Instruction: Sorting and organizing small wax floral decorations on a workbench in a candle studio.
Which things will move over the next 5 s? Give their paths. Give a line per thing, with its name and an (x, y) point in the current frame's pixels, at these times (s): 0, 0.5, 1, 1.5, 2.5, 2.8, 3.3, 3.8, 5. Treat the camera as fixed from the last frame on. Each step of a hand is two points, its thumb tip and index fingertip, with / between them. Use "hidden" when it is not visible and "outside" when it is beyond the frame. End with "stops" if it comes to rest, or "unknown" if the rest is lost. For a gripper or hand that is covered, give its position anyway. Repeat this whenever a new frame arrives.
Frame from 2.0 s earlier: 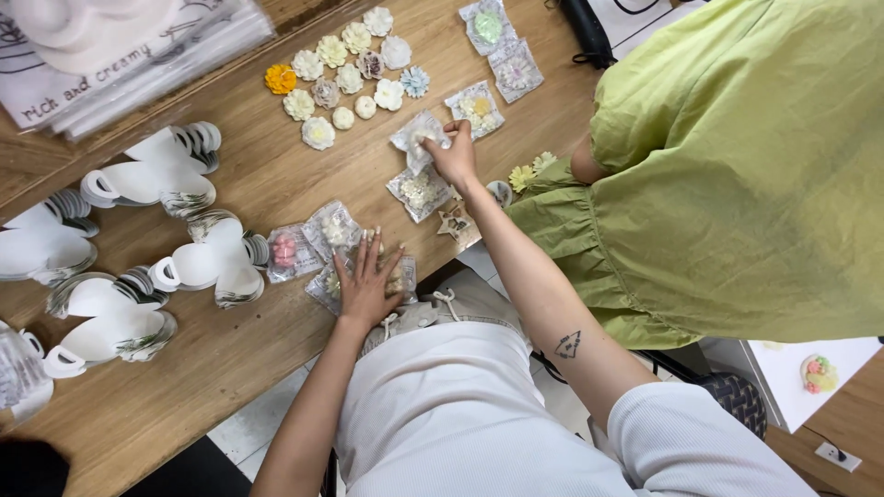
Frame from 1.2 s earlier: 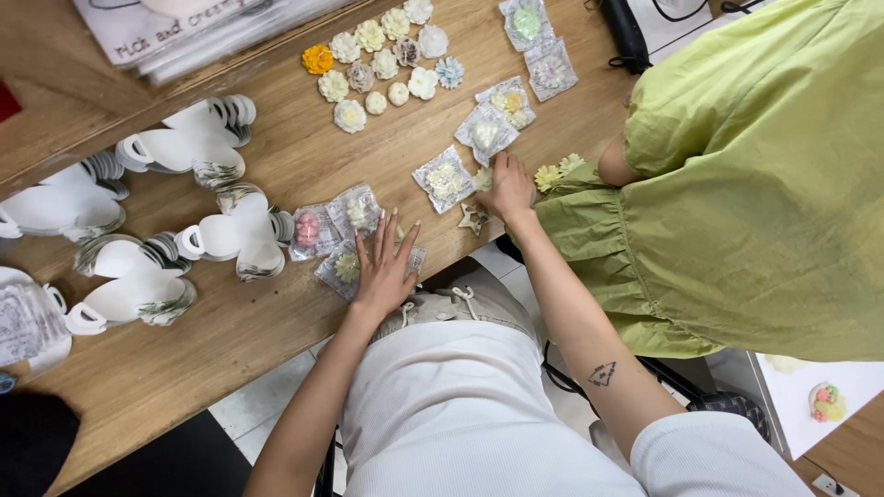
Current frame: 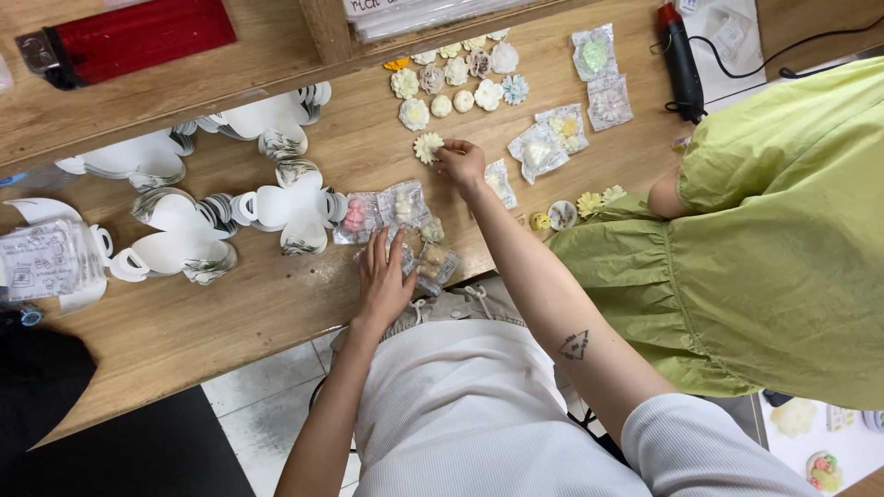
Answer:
pale yellow wax daisy: (613, 196) (613, 196) hidden hidden (477, 144) (457, 138) (454, 135) (449, 134) (457, 133)
yellow wax daisy: (590, 204) (590, 204) (590, 204) (590, 204) (590, 204) (590, 204) (590, 204) (590, 204) (550, 188)
right hand: (434, 148)/(441, 143) (429, 156)/(443, 141) (585, 168)/(584, 152) (588, 204)/(615, 165) (484, 167)/(491, 130) (460, 160)/(464, 120) (458, 154)/(465, 116) (454, 155)/(465, 117) (544, 190)/(571, 168)

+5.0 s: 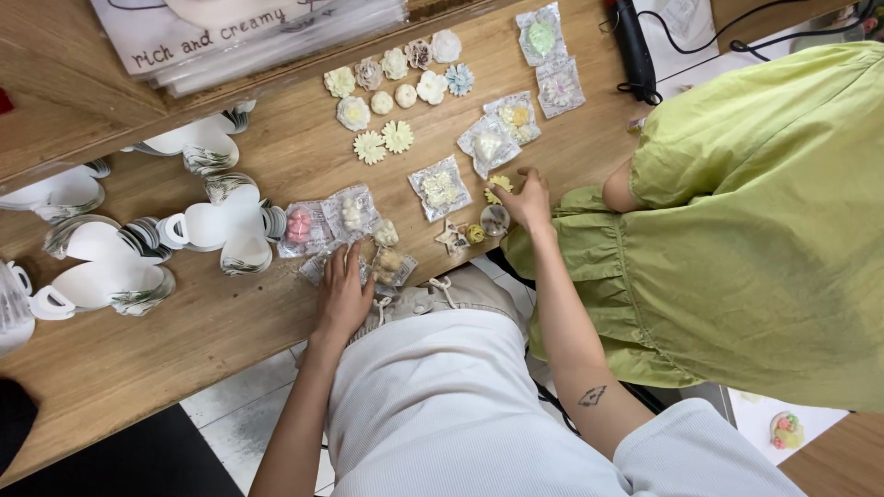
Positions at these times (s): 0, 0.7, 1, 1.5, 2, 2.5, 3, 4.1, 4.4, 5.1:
yellow wax daisy: (497, 188) (508, 190) (472, 133) (430, 132) stops
printed plastic sachet: (320, 266) (320, 266) (320, 266) (320, 266) (320, 266) (329, 265) (323, 277) (334, 285) (339, 269) (326, 279)
sachet with white wax flower: (488, 144) (488, 144) (488, 144) (488, 144) (479, 141) (501, 157) (500, 165) stops
sachet with yellow wax flower: (514, 117) (514, 117) (514, 117) (514, 117) (524, 122) (532, 129) (526, 135) (529, 142) stops
left hand: (372, 278)/(354, 241) (382, 278)/(365, 238) (381, 279)/(363, 240) (382, 281)/(362, 244) (383, 279)/(364, 244) (373, 282)/(352, 247) (304, 289)/(284, 269) (343, 287)/(347, 275) (348, 271)/(315, 227) (365, 250)/(351, 229)
right hand: (492, 190)/(518, 165) (504, 192)/(520, 172) (468, 141)/(479, 125) (432, 128)/(445, 121) (466, 126)/(478, 106) (493, 162)/(512, 121) (497, 174)/(512, 144) (391, 244)/(371, 237) (401, 243)/(408, 199) (415, 247)/(428, 211)

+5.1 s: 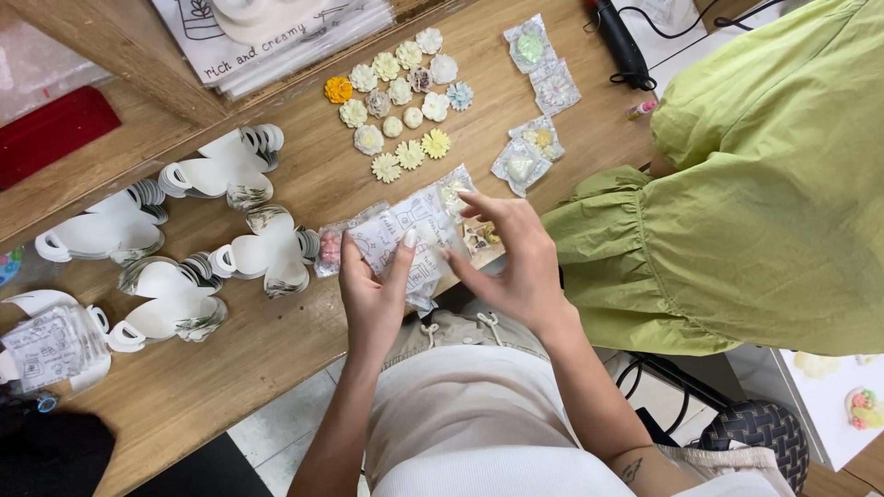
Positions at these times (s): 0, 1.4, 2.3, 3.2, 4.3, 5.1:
pale green-cream wax daisy: hidden (411, 190) (425, 216) (455, 227) (464, 143) (477, 115)
printed plastic sachet: (405, 242) (425, 211) (430, 222) (434, 222) (352, 297) (346, 291)
left hand: (412, 244)/(397, 227) (398, 206)/(391, 167) (381, 221)/(406, 201) (381, 230)/(389, 210) (317, 325)/(321, 298) (315, 320)/(320, 297)
right hand: (460, 231)/(469, 194) (470, 245)/(489, 231) (448, 250)/(467, 203) (469, 251)/(468, 203) (467, 158)/(475, 130) (404, 204)/(399, 203)

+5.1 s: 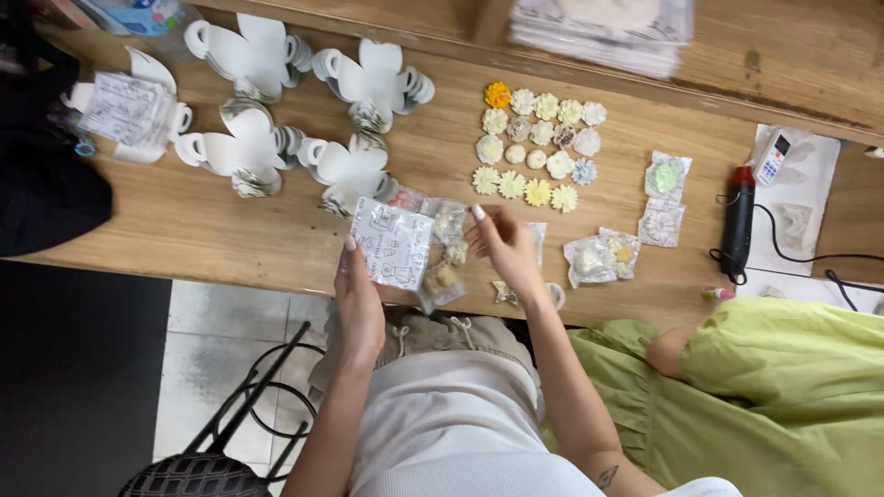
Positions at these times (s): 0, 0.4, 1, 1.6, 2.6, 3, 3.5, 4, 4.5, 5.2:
printed plastic sachet: (389, 244) (328, 225) (207, 172) (146, 94) (197, 100) (199, 101) (182, 102) stops
printed plastic sachet: (660, 222) (660, 222) (660, 222) (660, 222) (660, 222) (660, 222) (660, 222) (660, 222) (724, 211) (580, 220)
lavender wax daisy: (660, 224) (660, 224) (660, 224) (660, 224) (660, 224) (660, 224) (660, 224) (660, 224) (724, 213) (577, 218)
left hand: (349, 249)/(363, 233) (300, 227)/(327, 214) (214, 178)/(200, 142) (187, 112)/(155, 73) (241, 114)/(219, 70) (237, 119)/(208, 63) (221, 136)/(168, 88) (377, 225)/(334, 193) (465, 282)/(435, 239) (535, 260)/(533, 224)
right hand: (487, 212)/(481, 208) (374, 211)/(373, 218) (286, 177)/(298, 158) (311, 188)/(320, 174) (424, 267)/(442, 252) (441, 284)/(463, 268) (518, 277)/(546, 265) (690, 225)/(722, 239) (679, 211)/(711, 209) (608, 239)/(595, 223)

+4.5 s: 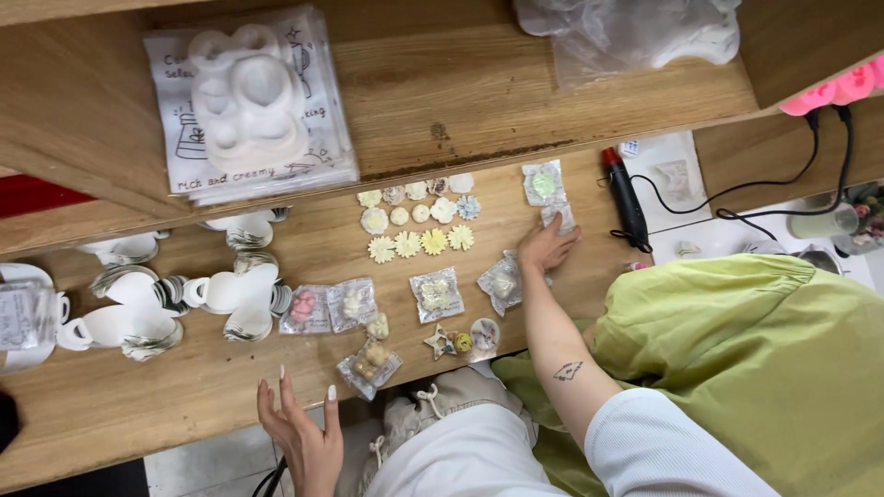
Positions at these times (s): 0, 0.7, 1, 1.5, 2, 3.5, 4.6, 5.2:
printed plastic sachet: (558, 218) (396, 304) (342, 322) (299, 346) (309, 365) (268, 361) (229, 368) (23, 404)
lavender wax daisy: (558, 220) (394, 303) hidden hidden hidden (254, 338) (236, 373) (274, 365)
left hand: (331, 396)/(279, 375) (378, 353)/(373, 315) (336, 333)/(348, 317) (327, 357)/(332, 328) (333, 369)/(327, 329) (277, 346)/(268, 293) (171, 363)/(205, 317) (53, 395)/(42, 383)
right hand: (537, 223)/(560, 212) (443, 301)/(429, 290) (374, 337)/(385, 310) (331, 356)/(332, 316) (334, 343)/(333, 327) (303, 406)/(315, 392) (253, 401)/(264, 342) (273, 389)/(269, 351)

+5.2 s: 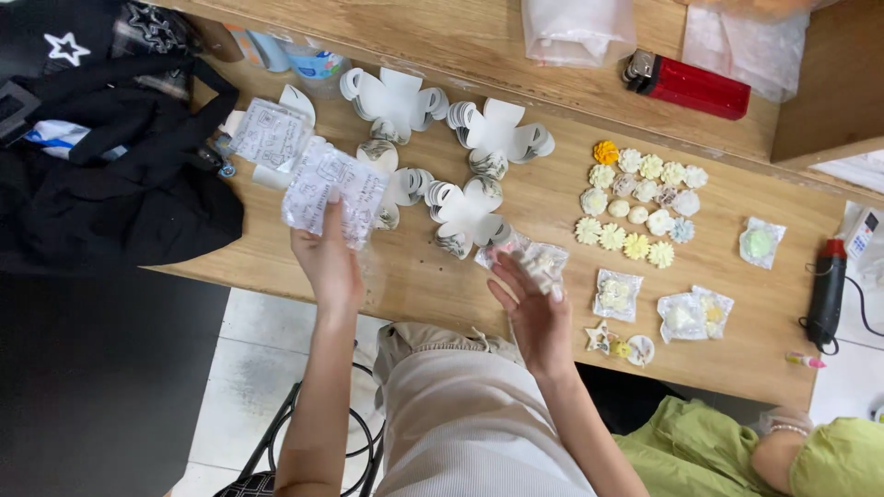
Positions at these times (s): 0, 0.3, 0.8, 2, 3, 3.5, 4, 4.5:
printed plastic sachet: (334, 193) (410, 205) (448, 209) (276, 125) (299, 134) (287, 152) stops
lavender wax daisy: (536, 272) (489, 232) (508, 235) hidden (606, 325) (656, 340) (699, 304) (703, 262)
left hand: (341, 198)/(330, 183) (402, 208)/(401, 193) (439, 213)/(440, 197) (283, 139)/(252, 109) (331, 142)/(304, 108) (298, 152)/(265, 116) (375, 228)/(346, 205) (458, 280)/(428, 265)
right hand: (533, 292)/(520, 257) (514, 249)/(473, 223) (527, 255)/(499, 233) unknown

